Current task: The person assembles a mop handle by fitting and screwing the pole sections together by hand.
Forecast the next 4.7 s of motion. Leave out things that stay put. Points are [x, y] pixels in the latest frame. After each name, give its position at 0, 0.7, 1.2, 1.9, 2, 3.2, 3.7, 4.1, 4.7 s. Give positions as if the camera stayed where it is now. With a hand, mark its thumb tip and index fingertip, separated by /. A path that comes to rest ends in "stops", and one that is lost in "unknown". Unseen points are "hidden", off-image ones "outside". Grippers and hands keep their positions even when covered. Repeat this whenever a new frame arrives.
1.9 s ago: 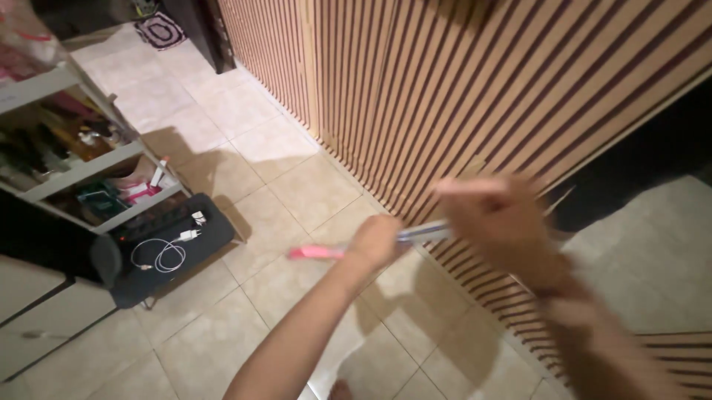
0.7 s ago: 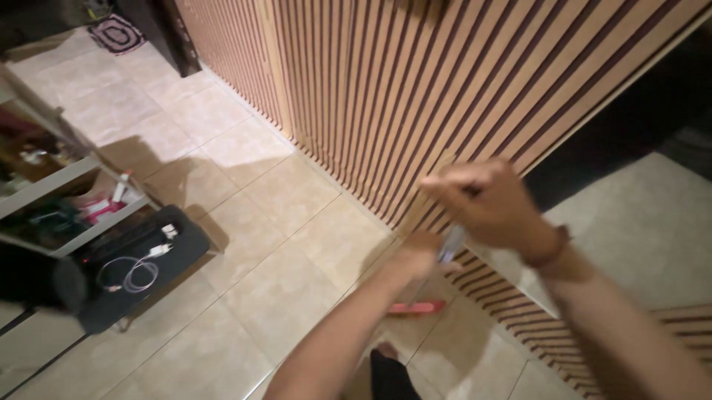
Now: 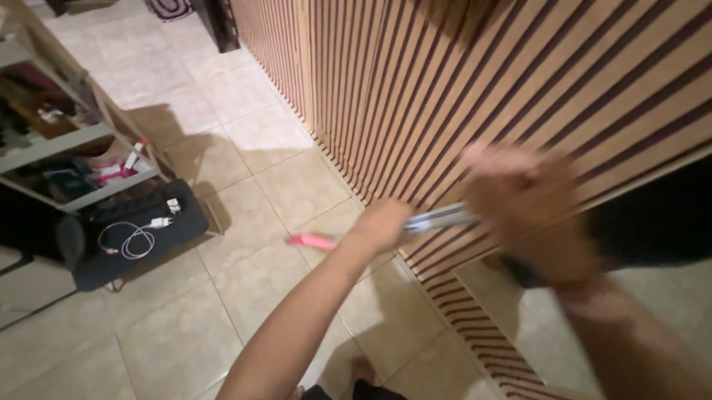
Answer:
mop with pink head and pale blue handle: [416, 223] [362, 221] [329, 224] [212, 253] [169, 285] [77, 349] [40, 356] [54, 379] outside
left hand: [412, 235]/[407, 228] [373, 230]/[369, 223] [340, 241]/[327, 227] [248, 262]/[245, 245] [215, 292]/[209, 276] [128, 345]/[121, 342] [111, 346]/[103, 335] [121, 372]/[118, 360] [83, 384]/[71, 370]
right hand: [456, 180]/[466, 215] [347, 233]/[370, 245] [312, 133]/[329, 158] [162, 215]/[187, 225] [101, 207]/[123, 239] outside/[31, 349] outside outside outside

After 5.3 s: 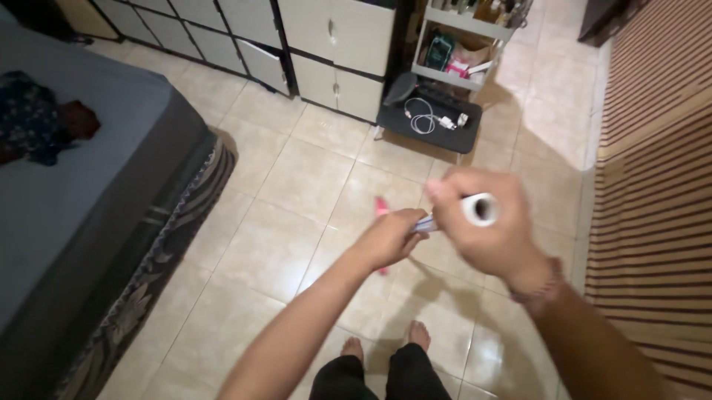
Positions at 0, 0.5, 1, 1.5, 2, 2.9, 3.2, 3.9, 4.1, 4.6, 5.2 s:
mop with pink head and pale blue handle: [422, 224] [364, 211] [364, 219] [377, 240] [436, 263] [429, 290] [425, 293] [357, 298] [372, 300] [337, 289] [435, 234]
left hand: [425, 237]/[426, 225] [360, 226]/[365, 215] [365, 229]/[367, 221] [376, 249]/[381, 231] [427, 267]/[432, 256] [421, 290]/[424, 275] [440, 283]/[444, 273] [357, 294]/[362, 280] [395, 284]/[395, 274] [337, 286]/[340, 276] [428, 240]/[431, 230]
right hand: [431, 186]/[438, 218] [423, 163]/[420, 184] [369, 176]/[383, 214] [394, 218]/[407, 255] [453, 244]/[463, 275] [456, 277]/[473, 312] [400, 302]/[412, 315] [374, 294]/[387, 328] [317, 304]/[336, 328] [363, 282]/[370, 305] [469, 218]/[473, 242]

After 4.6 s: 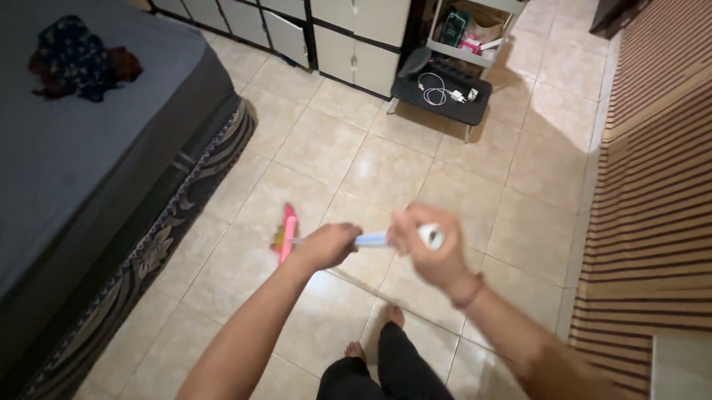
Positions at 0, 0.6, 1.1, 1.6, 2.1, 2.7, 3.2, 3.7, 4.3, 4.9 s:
mop with pink head and pale blue handle: [365, 240] [457, 187] [431, 185] [486, 128] [368, 108] [298, 68] [331, 61] [343, 70] [397, 2] [432, 24]
left hand: [359, 248]/[363, 239] [447, 204]/[449, 195] [410, 200]/[413, 199] [461, 160]/[464, 151] [363, 144]/[367, 137] [302, 109]/[305, 103] [353, 102]/[348, 103] [347, 98]/[346, 100] [400, 47]/[400, 49] [442, 65]/[437, 70]
right hand: [397, 215]/[403, 237] [496, 150]/[500, 172] [488, 149]/[483, 167] [590, 38]/[580, 71] [391, 38]/[395, 69] [298, 1]/[299, 6] outside/[313, 5] [352, 16]/[352, 31] outside outside

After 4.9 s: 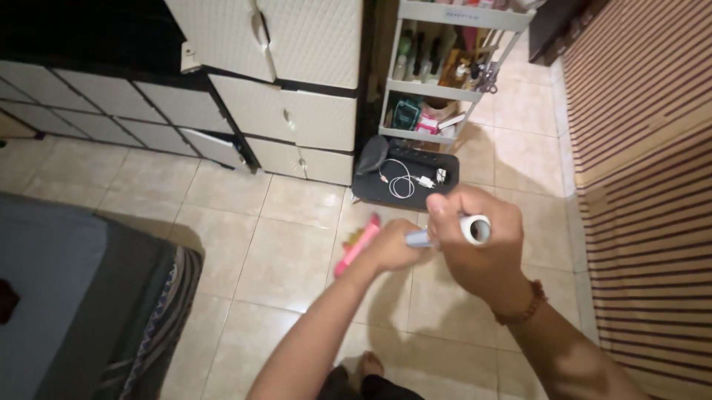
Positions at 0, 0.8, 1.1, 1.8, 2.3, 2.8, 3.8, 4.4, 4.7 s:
mop with pink head and pale blue handle: [415, 239] [347, 293] [390, 319] [460, 359] outside outside outside outside outside
left hand: [431, 248]/[425, 249] [366, 295]/[369, 291] [420, 313]/[422, 314] [465, 346]/[465, 335] [564, 399]/[559, 382] [580, 377]/[576, 361] outside outside outside
right hand: [436, 203]/[442, 231] [360, 287]/[367, 311] [326, 346]/[345, 359] [515, 376]/outside outside outside outside outside outside

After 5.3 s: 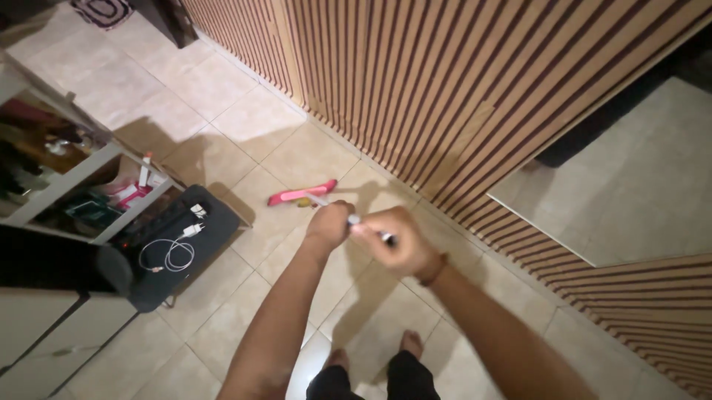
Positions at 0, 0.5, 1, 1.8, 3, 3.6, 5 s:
mop with pink head and pale blue handle: [353, 220] [568, 241] [555, 197] [609, 188] [412, 153] [447, 148] [368, 137]
left hand: [352, 226]/[352, 221] [556, 274]/[551, 252] [537, 213]/[528, 203] [576, 196]/[577, 200] [401, 172]/[404, 161] [457, 177]/[455, 175] [359, 158]/[355, 153]
right hand: [355, 233]/[363, 240] [628, 161]/[648, 191] [643, 136]/[653, 174] outside [452, 111]/[452, 111] [503, 69]/[491, 106] [403, 114]/[401, 122]

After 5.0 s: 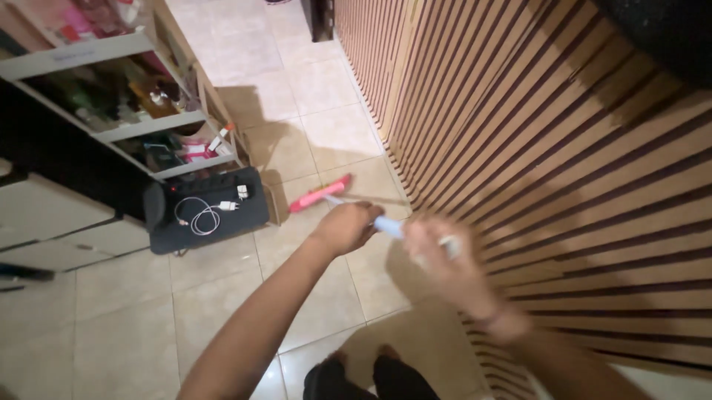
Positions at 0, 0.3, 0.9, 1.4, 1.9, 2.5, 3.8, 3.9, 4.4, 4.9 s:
mop with pink head and pale blue handle: [384, 224] [388, 249] [290, 270] outside outside outside outside outside outside outside
left hand: [376, 232]/[376, 224] [376, 257]/[378, 248] [311, 273]/[301, 250] outside/[145, 387] outside outside outside outside outside outside
right hand: [415, 235]/[411, 240] [416, 235]/[419, 255] [337, 168]/[347, 197] [58, 399]/outside outside outside outside outside outside outside

